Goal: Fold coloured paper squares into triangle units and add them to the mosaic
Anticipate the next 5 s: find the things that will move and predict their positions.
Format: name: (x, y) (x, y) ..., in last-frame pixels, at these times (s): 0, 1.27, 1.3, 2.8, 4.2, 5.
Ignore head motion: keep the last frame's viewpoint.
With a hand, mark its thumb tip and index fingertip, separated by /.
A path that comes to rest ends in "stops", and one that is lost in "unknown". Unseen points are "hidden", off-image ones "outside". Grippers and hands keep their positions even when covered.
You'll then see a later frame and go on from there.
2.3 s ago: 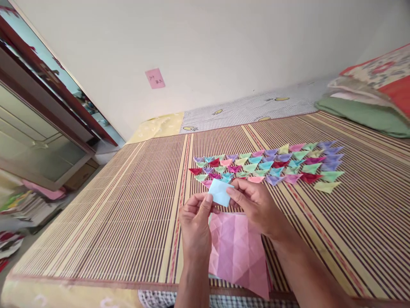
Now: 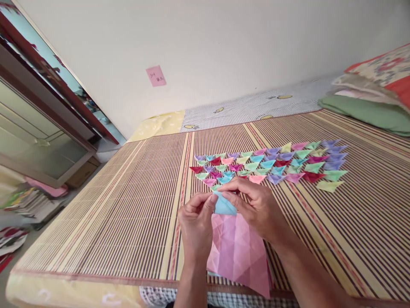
light blue folded paper: (224, 204) (225, 199) (226, 197) (224, 201) (217, 198) (217, 200)
left hand: (217, 194)/(220, 196) (217, 194)/(212, 195) (218, 194)/(212, 194) (219, 196)/(223, 186) (210, 207)/(210, 195) (209, 206)/(208, 200)
right hand: (224, 192)/(217, 194) (218, 194)/(225, 203) (220, 192)/(225, 201) (219, 190)/(220, 193) (228, 202)/(220, 187) (224, 200)/(220, 197)

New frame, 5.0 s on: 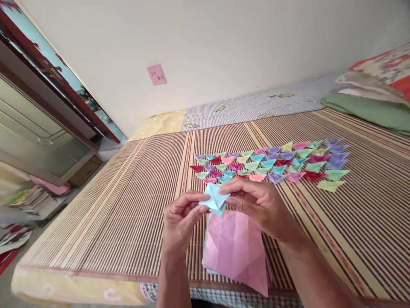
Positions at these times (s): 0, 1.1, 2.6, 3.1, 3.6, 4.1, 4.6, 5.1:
light blue folded paper: (215, 198) (218, 200) (219, 201) (221, 203) (212, 201) (213, 200) (220, 209) (216, 188)
left hand: (207, 205)/(207, 199) (210, 194)/(209, 188) (209, 194)/(209, 195) (223, 197)/(218, 194) (212, 194)/(211, 200) (214, 194)/(211, 199) (214, 196)/(214, 206) (210, 192)/(208, 199)
right hand: (223, 199)/(218, 196) (219, 192)/(224, 202) (219, 191)/(221, 194) (222, 189)/(223, 197) (217, 192)/(217, 196) (219, 192)/(223, 205) (221, 200)/(228, 209) (214, 200)/(217, 207)

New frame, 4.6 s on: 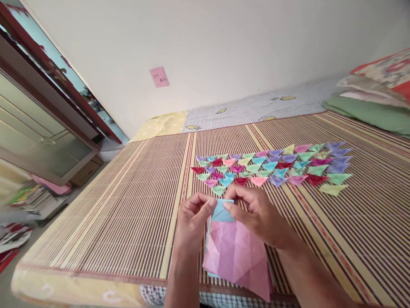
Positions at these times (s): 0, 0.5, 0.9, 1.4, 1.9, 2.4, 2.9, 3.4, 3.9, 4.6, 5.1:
light blue folded paper: (222, 211) (218, 190) (217, 187) (224, 188) (216, 193) (218, 196) (218, 198) (214, 201) (212, 205) (217, 196) (218, 195)
left hand: (216, 198)/(216, 208) (212, 194)/(210, 201) (216, 197)/(213, 201) (227, 197)/(224, 203) (211, 194)/(212, 193) (215, 202)/(218, 198) (207, 193)/(215, 194) (207, 190)/(204, 195) (209, 192)/(201, 198) (215, 204)/(211, 193) (214, 197)/(214, 194)
right hand: (223, 202)/(231, 211) (216, 202)/(219, 208) (223, 191)/(231, 206) (227, 191)/(232, 202) (227, 193)/(220, 196) (228, 194)/(223, 196) (229, 200)/(222, 197) (222, 203)/(216, 203) (218, 209)/(206, 208) (221, 199)/(218, 205) (223, 192)/(224, 201)

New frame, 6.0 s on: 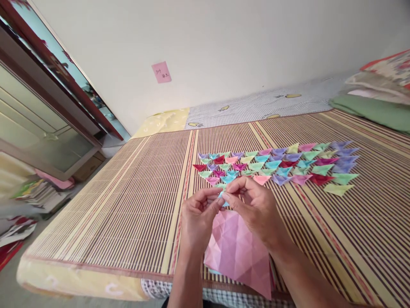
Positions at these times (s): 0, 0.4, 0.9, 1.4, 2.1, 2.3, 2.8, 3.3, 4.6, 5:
light blue folded paper: (224, 197) (218, 196) (219, 198) (220, 204) (221, 196) (221, 197) (229, 209) hidden hidden hidden
left hand: (226, 198)/(222, 192) (213, 192)/(213, 196) (217, 193)/(215, 197) (222, 196)/(220, 200) (219, 193)/(217, 197) (218, 192)/(217, 199) (230, 213)/(224, 215) unknown
right hand: (224, 193)/(229, 194) (229, 186)/(226, 194) (225, 192)/(230, 208) (221, 198)/(227, 209) (222, 197)/(228, 208) (223, 197)/(231, 209) (230, 224)/(240, 239) unknown

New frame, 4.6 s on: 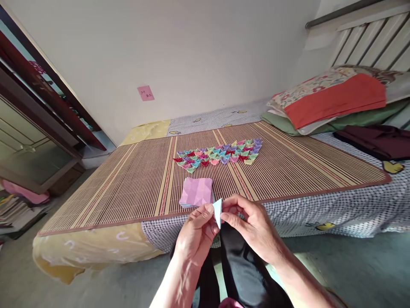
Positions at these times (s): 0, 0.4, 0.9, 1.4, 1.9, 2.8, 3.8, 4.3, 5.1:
light blue folded paper: (218, 211) (225, 209) (215, 205) (210, 186) (200, 156) (197, 158) (194, 160) (191, 159) (189, 157)
left hand: (216, 206)/(214, 208) (220, 204)/(219, 212) (221, 203)/(224, 200) (215, 189)/(214, 187) (198, 154)/(200, 161) (199, 159)/(197, 163) (192, 157)/(192, 165) (189, 159)/(189, 158) (187, 160)/(188, 159)
right hand: (220, 212)/(221, 211) (227, 208)/(219, 202) (229, 209)/(211, 201) (214, 185)/(211, 186) (200, 151)/(201, 156) (198, 152)/(199, 159) (192, 154)/(194, 161) (193, 156)/(194, 157) (191, 158)/(190, 159)

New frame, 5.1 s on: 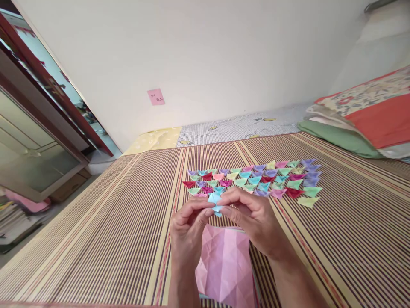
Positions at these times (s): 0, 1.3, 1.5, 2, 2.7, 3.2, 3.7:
left hand: (212, 207)/(213, 207) (211, 202)/(205, 204) (211, 202)/(204, 197) (215, 206)/(211, 209) (221, 204)/(216, 211) (219, 202)/(216, 196) (211, 201)/(209, 200)
right hand: (221, 206)/(219, 209) (219, 200)/(221, 204) (220, 201)/(219, 205) (215, 204)/(219, 218) (222, 198)/(226, 209) (227, 197)/(222, 203) (219, 200)/(214, 202)

